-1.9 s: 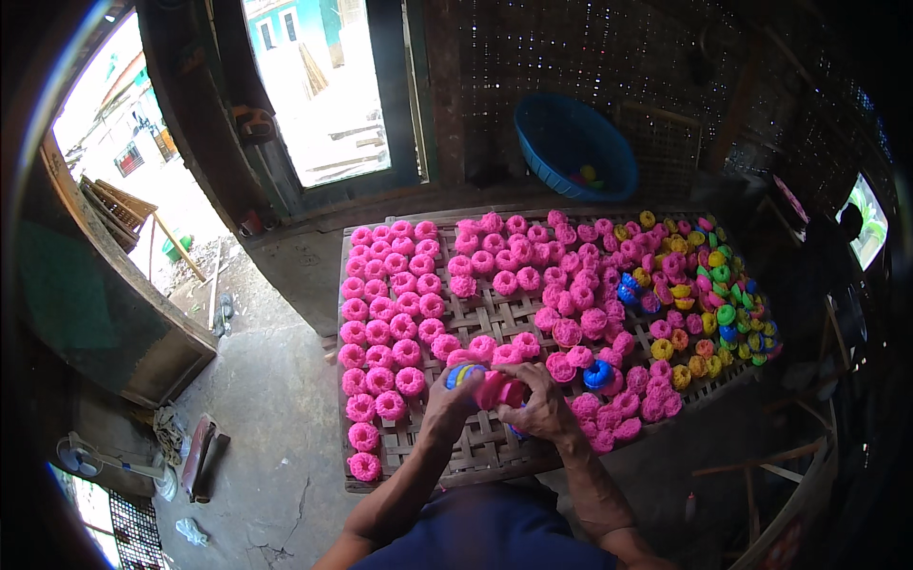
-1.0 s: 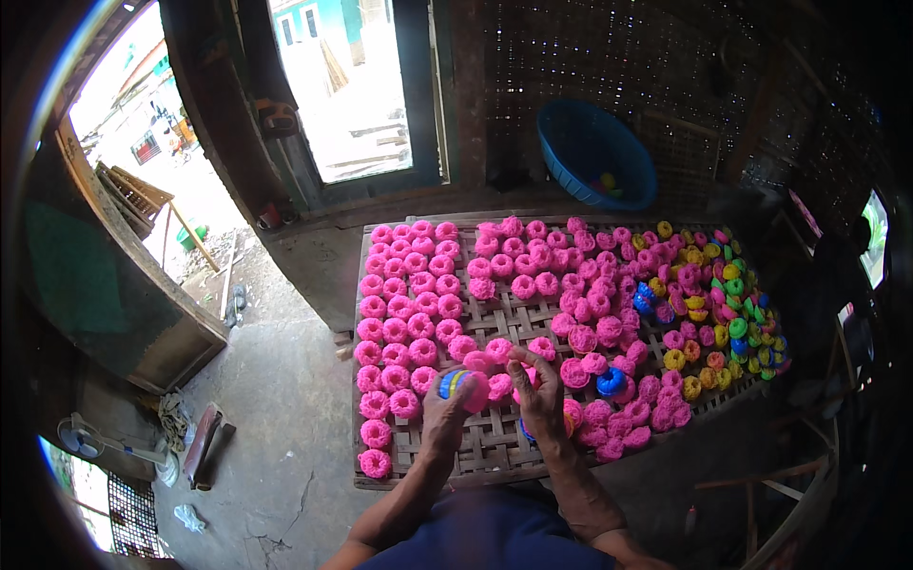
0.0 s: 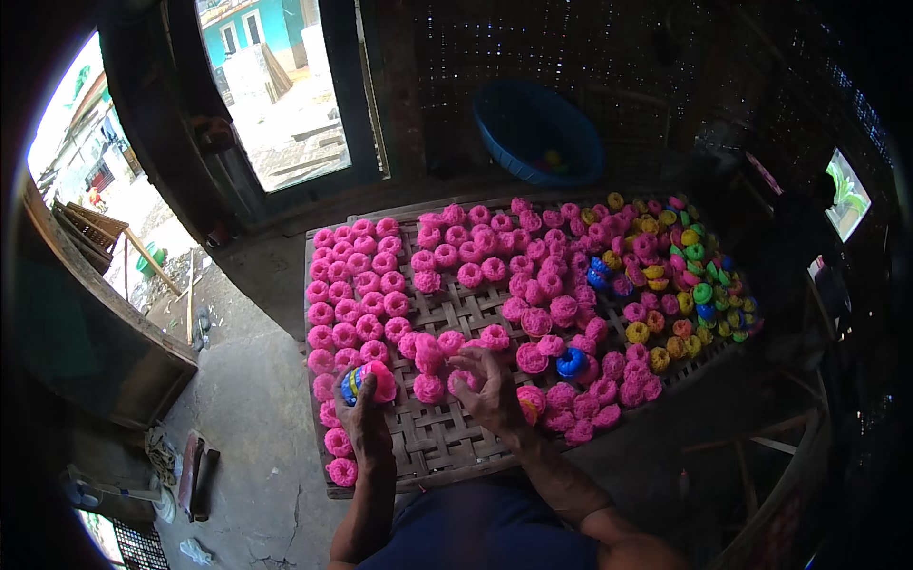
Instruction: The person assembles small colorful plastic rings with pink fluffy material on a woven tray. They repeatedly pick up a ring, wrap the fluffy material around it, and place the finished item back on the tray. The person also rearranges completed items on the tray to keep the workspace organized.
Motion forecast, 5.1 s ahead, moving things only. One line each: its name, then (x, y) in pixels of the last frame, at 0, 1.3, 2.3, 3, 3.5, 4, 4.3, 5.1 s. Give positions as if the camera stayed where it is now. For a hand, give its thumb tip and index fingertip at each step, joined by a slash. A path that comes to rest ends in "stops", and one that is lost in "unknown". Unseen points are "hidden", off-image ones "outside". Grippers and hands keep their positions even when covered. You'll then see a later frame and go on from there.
stack of blue, yellow and pink plastic molds: (365, 385) (419, 389) (412, 387) (445, 399) (439, 396) (465, 394) (487, 380) hidden
blue plastic mold: hidden (490, 412) (438, 375) (472, 392) (449, 392) (479, 390) (504, 377) hidden
left hand: (370, 376)/(353, 365) (438, 385)/(403, 370) (442, 388)/(386, 369) (480, 401)/(416, 379) (463, 406)/(419, 382) (493, 408)/(451, 376) (518, 407)/(464, 357) (456, 409)/(429, 386)
right hand: (459, 375)/(464, 353) (493, 426)/(480, 389) (485, 373)/(483, 361) (480, 413)/(488, 378) (481, 420)/(466, 384) (498, 394)/(499, 374) (524, 360)/(508, 351) (540, 199)/(535, 193)

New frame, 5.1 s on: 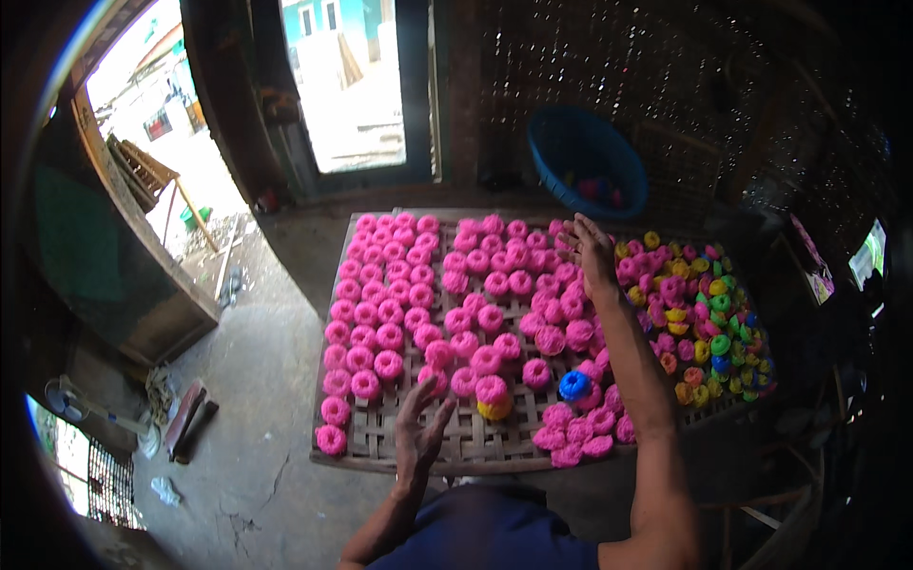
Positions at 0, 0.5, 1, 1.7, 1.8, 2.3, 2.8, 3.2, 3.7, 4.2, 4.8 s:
yellow plastic mold: (495, 408) (495, 402) (500, 401) (483, 386) (486, 391) (456, 393) (437, 392) (507, 404) (478, 400) (499, 402) (497, 404)
blue plastic mold: (575, 386) (575, 386) (575, 386) (575, 386) (575, 386) (575, 386) (571, 384) (559, 391) (491, 389) (516, 397) (512, 400)
pink plastic mold: hidden hidden hidden hidden hidden hidden hidden hidden hidden (555, 386) (555, 362)
left hand: (454, 404)/(433, 378) (477, 413)/(466, 391) (482, 395)/(463, 371) (476, 390)/(486, 378) (478, 392)/(489, 384) (440, 382)/(463, 382) (416, 379)/(436, 376) (508, 395)/(509, 390) (490, 390)/(489, 376) (524, 407)/(519, 387) (522, 412)/(511, 384)
right hand: (575, 222)/(572, 217) (480, 413)/(503, 383) (490, 417)/(505, 382) (491, 411)/(496, 386) (492, 410)/(494, 393) (486, 401)/(486, 393) (557, 387)/(580, 369) (551, 397)/(567, 379) (561, 394)/(576, 376) (544, 399)/(565, 376) (537, 380)/(562, 365)

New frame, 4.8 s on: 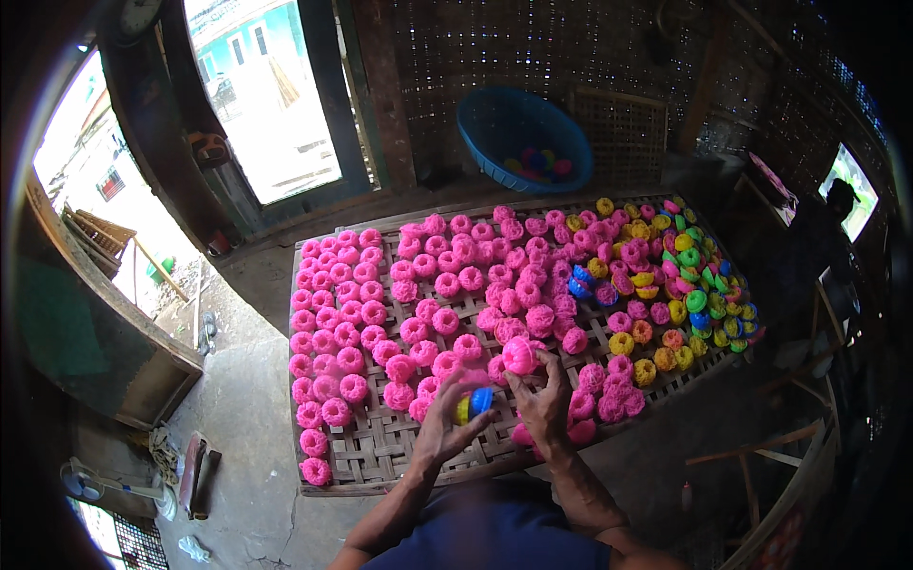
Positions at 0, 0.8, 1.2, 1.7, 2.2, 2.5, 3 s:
yellow plastic mold: (465, 409) (436, 399) (429, 404) (422, 415) (409, 423) (425, 424) (435, 416)
blue plastic mold: (481, 402) (453, 390) (433, 382) (431, 395) (415, 405) (432, 407) (434, 397)
pink plastic mold: (519, 355) (467, 386) (447, 382) (446, 401) (429, 410) (447, 406) (444, 392)
pink plastic mold with filling: (509, 331) (509, 331) (509, 331) (509, 331) (509, 331) (505, 331) (454, 384)
left hand: (493, 413)/(478, 384) (465, 397)/(457, 374) (435, 386)/(442, 372) (425, 406)/(447, 386) (425, 418)/(423, 386) (445, 417)/(440, 390) (438, 405)/(447, 378)
right hand: (504, 376)/(527, 356) (473, 400)/(476, 391) (496, 360)/(490, 352) (466, 389)/(464, 368) (501, 370)/(501, 346) (497, 336)/(504, 312) (444, 410)/(455, 364)

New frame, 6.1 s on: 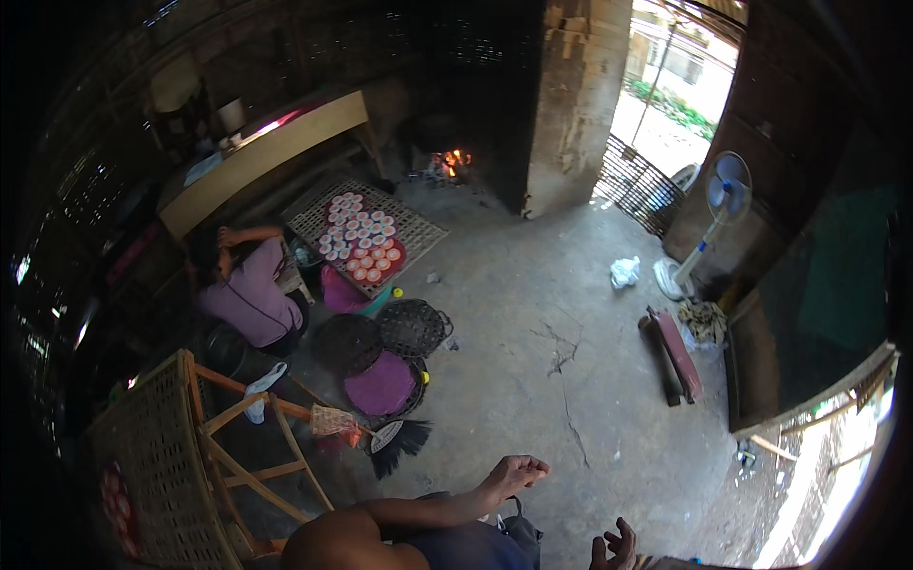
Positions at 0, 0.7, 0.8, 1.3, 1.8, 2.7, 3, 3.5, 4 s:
left hand: (544, 472)/(549, 472) (517, 300)/(515, 303) (506, 295)/(503, 300) (492, 203)/(487, 204) (490, 160)/(491, 162) (442, 127)/(441, 131) (429, 130)/(429, 134) (415, 128)/(414, 129) (456, 163)/(455, 169)
right hand: (597, 541)/(621, 521) (583, 275)/(580, 258) (571, 258)/(566, 242) (525, 191)/(522, 187) (522, 136)/(518, 133) (467, 113)/(465, 112) (445, 114)/(442, 115) (413, 110)/(407, 111) (451, 154)/(444, 159)

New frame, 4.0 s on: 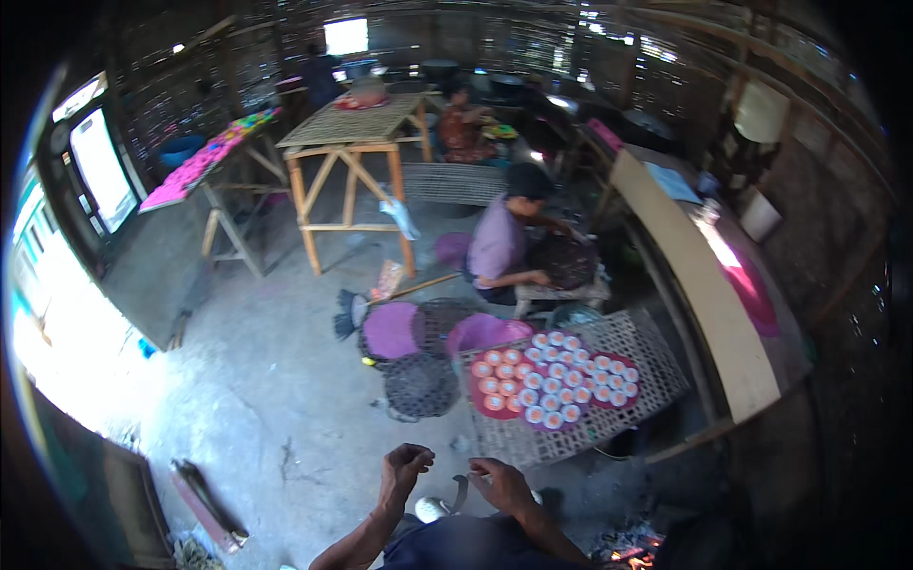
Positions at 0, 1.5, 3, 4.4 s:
right hand: (474, 476)/(476, 462) (223, 271)/(224, 265) (188, 193)/(186, 191) (190, 185)/(191, 187)

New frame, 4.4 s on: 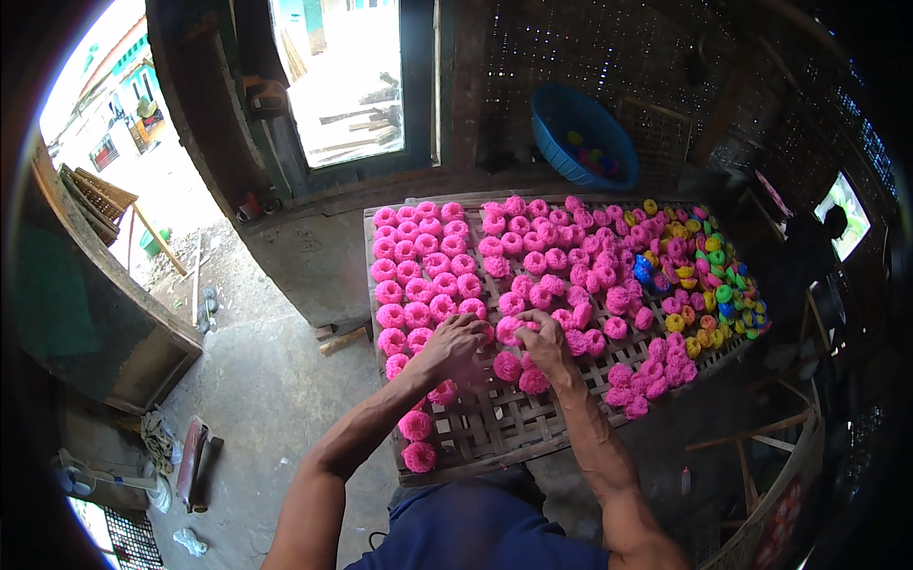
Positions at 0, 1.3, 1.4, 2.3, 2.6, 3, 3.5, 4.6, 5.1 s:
pink fluffy ring: (509, 331) (475, 349) stops
pink fluffy ring: (508, 366) (496, 384) (477, 372) (472, 387) stops
pink fluffy ring: (534, 380) hidden hidden (513, 375) (496, 378) stops
pink fluffy ring: hidden hidden hidden (536, 359) (536, 359) (538, 362) (443, 417) stops
pink fluffy ring: hidden hidden hidden hidden (558, 364) (558, 364) (558, 364) (473, 416) (475, 413)
left hand: (470, 353)/(487, 338) (458, 345)/(473, 327) (448, 344)/(465, 328) (466, 403)/(471, 381) (465, 401)/(470, 381) (431, 390)/(430, 373) (420, 420)/(417, 401) stops
right hand: (511, 331)/(513, 324) (494, 383)/(496, 368) (479, 381)/(481, 367) (518, 388)/(519, 369) (508, 391)/(505, 373) (539, 377)/(545, 368) (454, 437)/(450, 419) (479, 418)/(481, 405) (491, 411)/(501, 398)

